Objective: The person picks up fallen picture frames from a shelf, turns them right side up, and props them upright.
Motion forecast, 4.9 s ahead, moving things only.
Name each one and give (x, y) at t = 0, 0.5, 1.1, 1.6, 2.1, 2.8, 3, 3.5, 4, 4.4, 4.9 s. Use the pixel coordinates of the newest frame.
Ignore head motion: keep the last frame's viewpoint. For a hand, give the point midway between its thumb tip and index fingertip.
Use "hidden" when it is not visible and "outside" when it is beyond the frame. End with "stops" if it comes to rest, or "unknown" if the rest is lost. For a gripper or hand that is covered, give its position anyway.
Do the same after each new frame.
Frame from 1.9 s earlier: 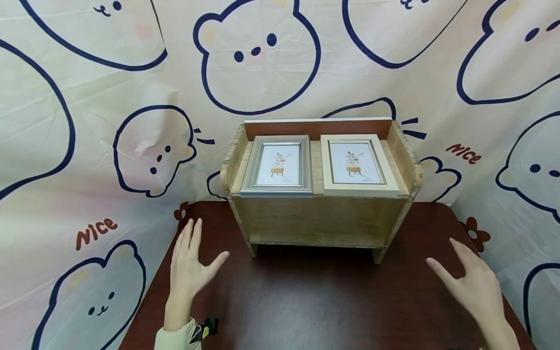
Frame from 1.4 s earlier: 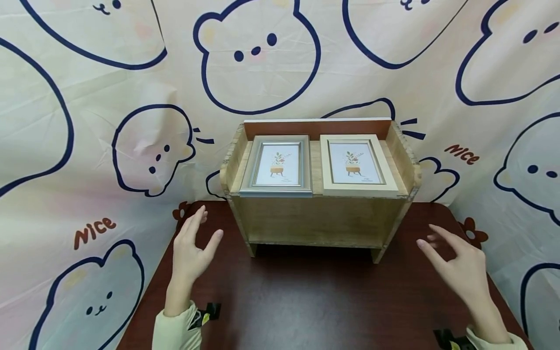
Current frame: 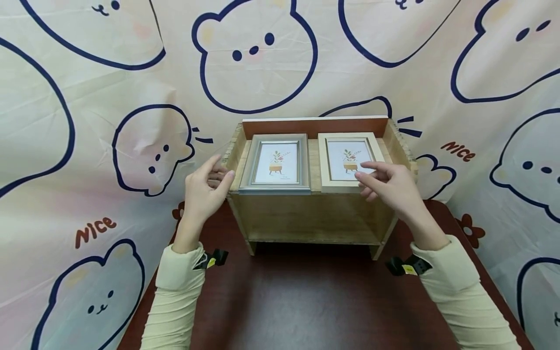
silver-gray picture frame: (277, 163) (277, 163) (277, 163) (277, 163) (277, 163) (276, 163) (276, 163) (277, 159) (278, 155) stops
left hand: (222, 164) (233, 151) (247, 147) (251, 154) (251, 154) (251, 158) (251, 156) (247, 153) (243, 157) (243, 153) (241, 150)
right hand: (352, 169) (331, 152) (307, 147) (301, 150) (299, 155) (295, 159) (299, 159) (304, 163) (304, 159) (301, 155) (299, 149)

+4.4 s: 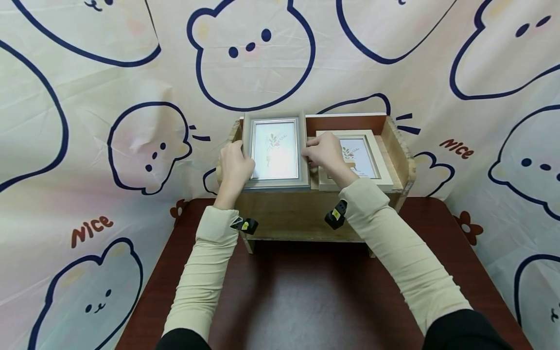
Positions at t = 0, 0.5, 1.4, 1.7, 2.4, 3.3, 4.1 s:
silver-gray picture frame: (275, 151) (274, 149) (274, 143) (274, 140) (272, 133) stops
left hand: (240, 151) (239, 148) (237, 142) (237, 142) (234, 136) stops
right hand: (298, 153) (297, 147) (299, 141) (300, 139) (300, 136) stops

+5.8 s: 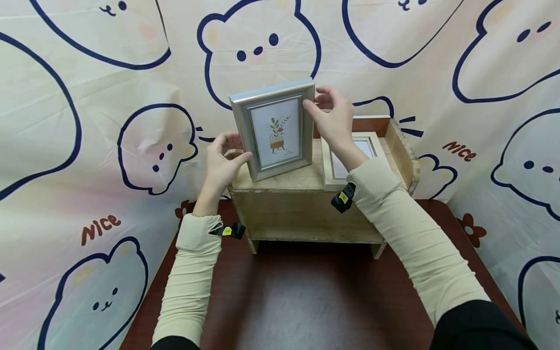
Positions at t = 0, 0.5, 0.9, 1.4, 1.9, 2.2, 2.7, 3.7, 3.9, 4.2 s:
left hand: (240, 145) (237, 133) (236, 133) (238, 135) (241, 137) (242, 138) (246, 139) (250, 138) (252, 140) (256, 142)
right hand: (304, 95) (302, 84) (300, 83) (297, 81) (295, 78) (294, 78) (290, 76) (289, 75) (289, 75) (284, 75)

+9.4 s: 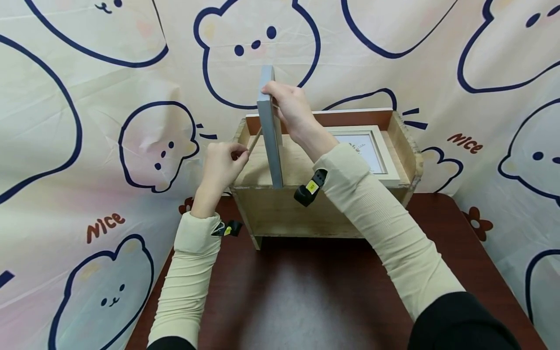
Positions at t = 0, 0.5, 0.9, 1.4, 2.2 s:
silver-gray picture frame: (272, 127) (267, 128) (258, 130) (251, 133) (250, 133)
left hand: (241, 151) (237, 152) (232, 155) (228, 160) (228, 159)
right hand: (258, 93) (251, 97) (234, 99) (226, 104) (217, 100)

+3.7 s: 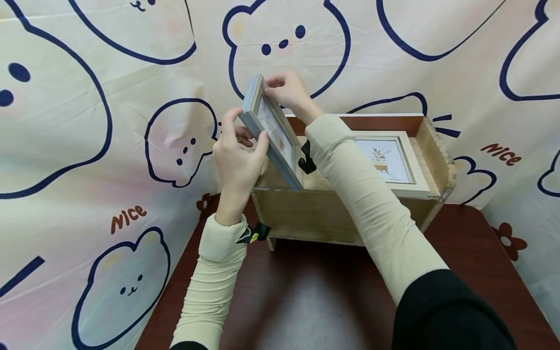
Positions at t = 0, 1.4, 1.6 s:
right hand: (259, 88) (280, 86) (285, 86)

